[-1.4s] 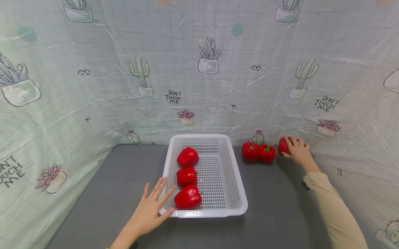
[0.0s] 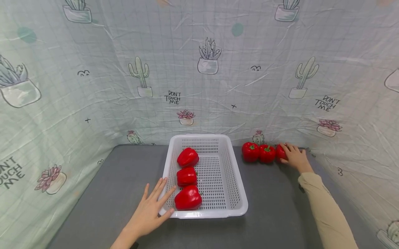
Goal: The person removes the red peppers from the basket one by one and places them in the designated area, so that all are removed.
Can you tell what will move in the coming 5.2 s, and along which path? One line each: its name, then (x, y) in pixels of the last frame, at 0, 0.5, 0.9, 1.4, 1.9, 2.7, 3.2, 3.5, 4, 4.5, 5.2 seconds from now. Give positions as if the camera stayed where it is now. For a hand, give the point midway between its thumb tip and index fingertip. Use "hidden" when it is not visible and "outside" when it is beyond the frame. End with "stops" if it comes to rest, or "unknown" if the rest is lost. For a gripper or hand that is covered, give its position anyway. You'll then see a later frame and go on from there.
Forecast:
right hand: (281, 152) (281, 152) (278, 152) (265, 147) (244, 153) (212, 154) (192, 161) (185, 173) (184, 193) (185, 201) (187, 201)

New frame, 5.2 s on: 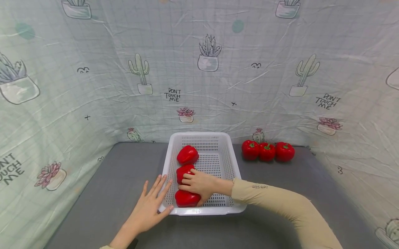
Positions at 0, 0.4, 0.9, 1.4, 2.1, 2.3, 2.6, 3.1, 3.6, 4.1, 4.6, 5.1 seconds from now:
red bell pepper: (188, 196) (188, 194) (190, 190) (192, 186) (201, 176) (208, 174) (217, 169) (225, 161) (238, 154) (252, 152) (255, 155) (257, 159)
right hand: (187, 198) (187, 197) (188, 194) (190, 189) (199, 181) (204, 179) (211, 175) (220, 167) (230, 161) (243, 159) (251, 155) (252, 159)

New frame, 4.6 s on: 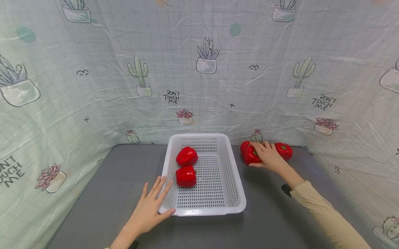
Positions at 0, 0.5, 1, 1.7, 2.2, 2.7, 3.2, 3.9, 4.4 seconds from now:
red bell pepper: (253, 155) (255, 160) (253, 163) stops
right hand: (249, 155) (251, 160) (249, 164) (247, 164) (248, 164) (245, 158) (231, 153) (211, 149) (194, 149)

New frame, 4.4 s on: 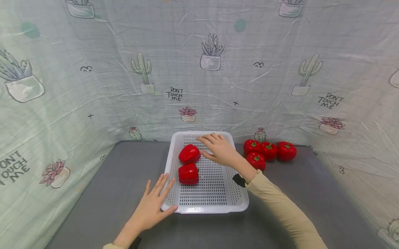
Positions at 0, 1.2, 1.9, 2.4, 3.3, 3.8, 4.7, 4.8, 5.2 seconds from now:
red bell pepper: (188, 174) (188, 174) (188, 175) (187, 176) (186, 178) (186, 178) (191, 169) (191, 168) (197, 163)
right hand: (197, 147) (184, 171) (186, 176) (185, 177) (183, 179) (184, 179) (189, 171) (189, 170) (194, 167)

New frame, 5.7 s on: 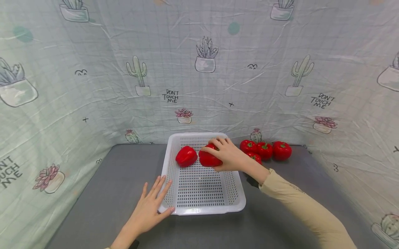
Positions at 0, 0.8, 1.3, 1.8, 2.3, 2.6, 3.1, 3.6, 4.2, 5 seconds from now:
red bell pepper: (210, 156) (237, 153) (257, 151) (269, 152) (274, 153) (275, 155) (273, 160) (270, 163) stops
right hand: (207, 161) (234, 156) (253, 153) (267, 152) (273, 153) (272, 156) (271, 160) (266, 165) stops

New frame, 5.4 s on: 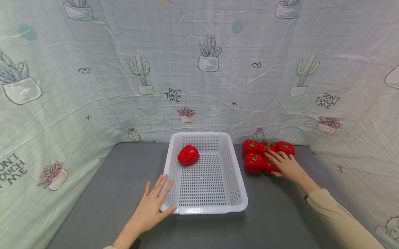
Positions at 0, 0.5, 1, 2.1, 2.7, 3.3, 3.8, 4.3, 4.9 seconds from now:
right hand: (268, 164) (261, 153) (245, 149) (193, 145) (187, 146) (188, 152) (192, 154) (190, 157) (188, 155)

